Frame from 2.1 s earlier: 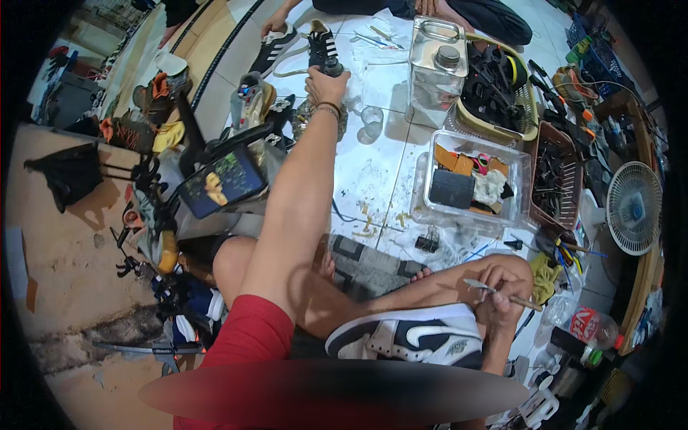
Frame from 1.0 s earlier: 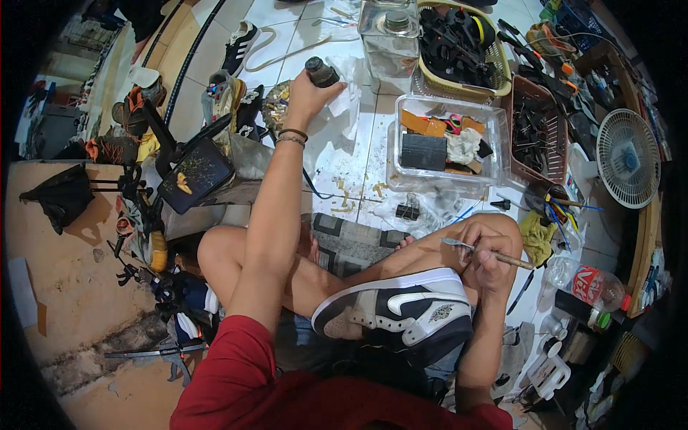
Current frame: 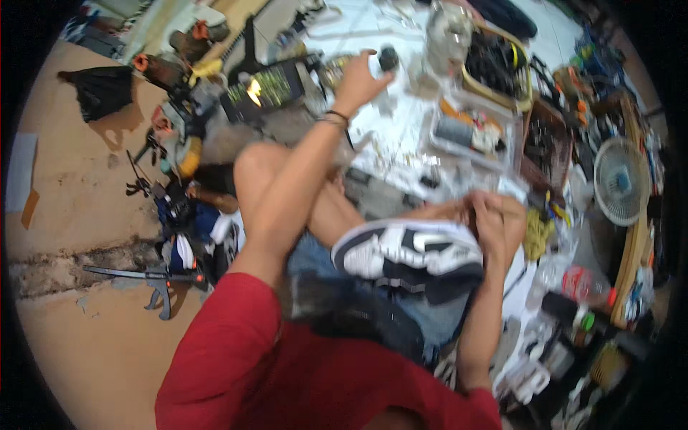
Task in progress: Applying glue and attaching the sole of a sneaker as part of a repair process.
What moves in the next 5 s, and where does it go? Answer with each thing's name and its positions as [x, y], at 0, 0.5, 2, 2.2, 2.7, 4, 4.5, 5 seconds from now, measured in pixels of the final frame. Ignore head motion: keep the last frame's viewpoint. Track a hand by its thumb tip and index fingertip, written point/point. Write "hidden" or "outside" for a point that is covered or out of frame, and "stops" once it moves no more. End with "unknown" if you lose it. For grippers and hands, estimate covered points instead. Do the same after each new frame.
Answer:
black and white high-top sneaker: [411, 258] [411, 265] [388, 309] [385, 310] [380, 307] [350, 377] [292, 331] [278, 308]
wooden-handled glue spatula: hidden hidden [458, 308] [457, 307] [454, 305] hidden hidden [432, 195]
left hand: [393, 81]/[367, 59] [356, 273]/[339, 243] [352, 263]/[347, 233] [352, 273]/[344, 239] [346, 267]/[339, 236] outside/[289, 412] [263, 343]/[254, 317] [199, 334]/[183, 280]
right hand: [474, 194]/[469, 207] [404, 255]/[409, 229] [420, 316]/[424, 285] [420, 318]/[424, 281] [414, 314]/[418, 278] [433, 194]/[423, 180] [432, 202]/[425, 186] [434, 197]/[429, 183]

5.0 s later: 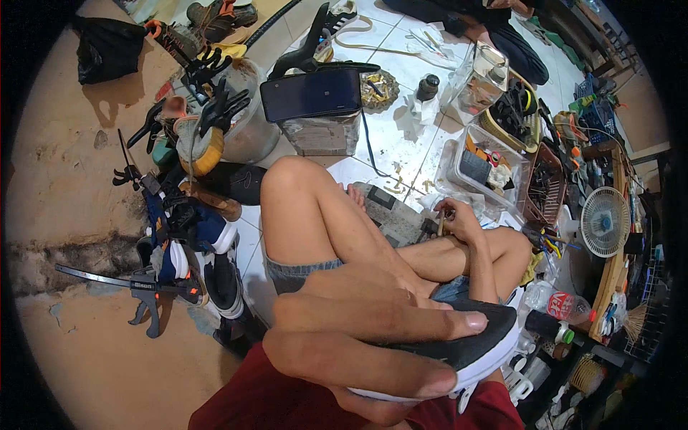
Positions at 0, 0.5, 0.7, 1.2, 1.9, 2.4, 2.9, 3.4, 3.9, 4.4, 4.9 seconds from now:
black and white high-top sneaker: [451, 353] [452, 364] [448, 367] [448, 362] [444, 371] [420, 370] [423, 370] [422, 369] [422, 369] [428, 370] [421, 367]
wooden-handled glue spatula: [441, 223] [433, 219] [453, 192] [448, 200] [451, 211] [447, 214] [446, 217] [443, 221] [441, 223] hidden hidden
left hand: [430, 407]/[428, 361] [406, 423]/[431, 392] [414, 422]/[429, 388] [418, 408]/[442, 381] outside/[422, 386] outside/[421, 412] outside/[418, 407] [426, 407]/[411, 382] [431, 403]/[404, 371] [414, 417]/[403, 384] [424, 413]/[418, 388]
right hand: [442, 225]/[439, 211] [441, 221]/[439, 211] [445, 198]/[441, 197] [455, 196]/[445, 183] [441, 215]/[442, 201] [443, 221]/[438, 203] [442, 223]/[437, 205] [442, 217]/[435, 207] [435, 223]/[435, 213] [432, 226]/[434, 218] [435, 210]/[441, 219]

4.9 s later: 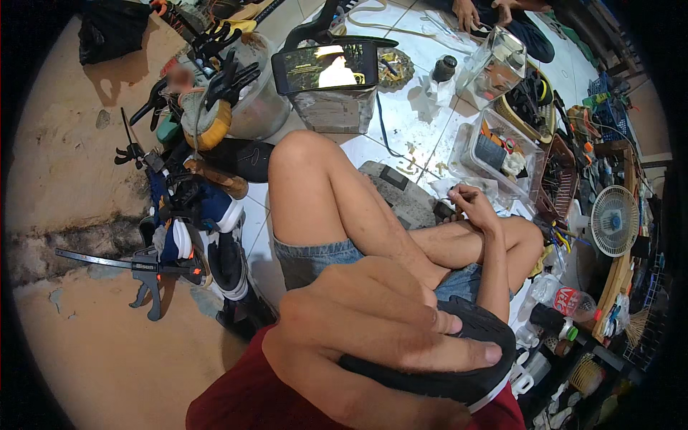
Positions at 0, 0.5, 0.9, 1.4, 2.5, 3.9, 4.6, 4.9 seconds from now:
black and white high-top sneaker: [451, 360] [465, 298] [474, 319] [464, 363] [451, 365] [454, 362] [451, 352] [451, 349]
left hand: [453, 412]/[447, 383] [465, 269]/[479, 213] [469, 313]/[481, 266] [444, 424]/[465, 392] [442, 409]/[440, 383] [418, 417]/[443, 397] [377, 418]/[407, 389] [364, 411]/[400, 376]
right hand: [448, 194]/[454, 204] [446, 195]/[452, 202] [445, 198]/[455, 205] [449, 198]/[455, 205] [448, 197]/[454, 205] [455, 207]/[453, 204] stops

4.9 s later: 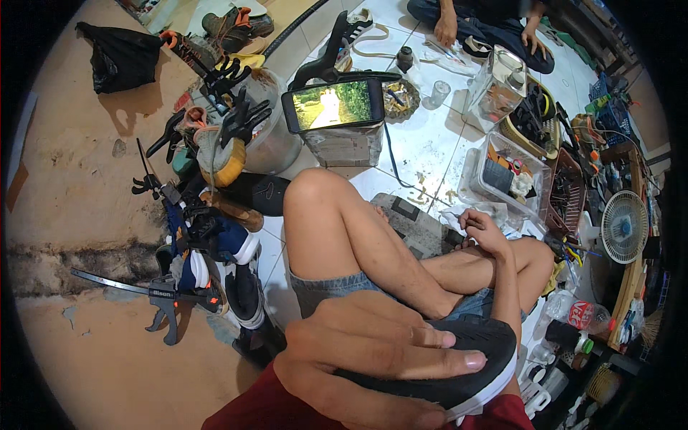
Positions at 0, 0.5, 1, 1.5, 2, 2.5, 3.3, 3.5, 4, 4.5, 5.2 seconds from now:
black and white high-top sneaker: [451, 374] [451, 375] [448, 374] [452, 374] [459, 371] [448, 380] [443, 386] [446, 384] [448, 383] [445, 378] [439, 337]
left hand: [372, 429]/[405, 398] outside/[388, 429] outside/[404, 415] outside/[417, 401] [431, 424]/[461, 399] [408, 421]/[401, 383] [412, 420]/[415, 407] [423, 423]/[425, 407] outside/[410, 411] [408, 428]/[408, 411] [418, 386]/[422, 364]

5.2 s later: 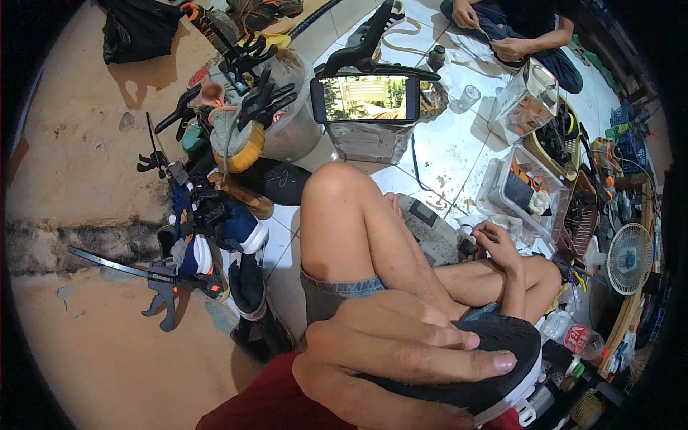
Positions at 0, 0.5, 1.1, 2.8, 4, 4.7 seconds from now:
black and white high-top sneaker: [478, 374] [476, 368] [477, 365] [483, 376] [451, 306] [444, 305]
left hand: [454, 421]/[458, 399] [436, 419]/[448, 388] outside/[440, 406] outside/[440, 415] [428, 270]/[425, 233] [416, 248]/[417, 236]
right hand: [475, 234]/[474, 236] [475, 236]/[475, 236] [475, 234]/[475, 236] [474, 235]/[474, 236] [438, 276]/[438, 238] [426, 261]/[428, 234]

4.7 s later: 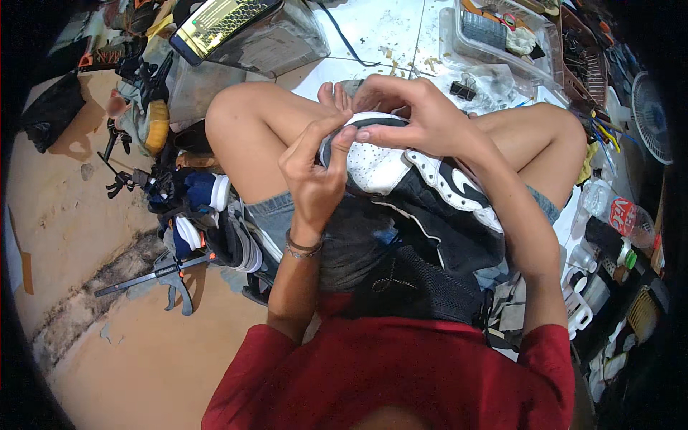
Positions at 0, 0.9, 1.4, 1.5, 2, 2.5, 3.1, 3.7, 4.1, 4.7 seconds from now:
black and white high-top sneaker: [417, 191] [409, 182] [409, 186] [410, 187] [410, 188] [408, 189] [413, 191] [440, 229] [453, 219] [410, 180]
left hand: [349, 130]/[342, 116] [351, 134]/[340, 115] [357, 136]/[343, 118] [358, 134]/[344, 118] [356, 136]/[342, 121] [360, 134]/[345, 120] [354, 144]/[339, 120] [361, 164]/[350, 146] [362, 158]/[352, 130] [333, 117]/[330, 103]
right hand: [363, 142]/[357, 108] [367, 134]/[370, 112] [376, 138]/[366, 111] [375, 138]/[363, 110] [375, 141]/[366, 114] [377, 139]/[370, 115] [371, 153]/[366, 107] [390, 179]/[393, 149] [413, 166]/[416, 137] [472, 79]/[466, 59]

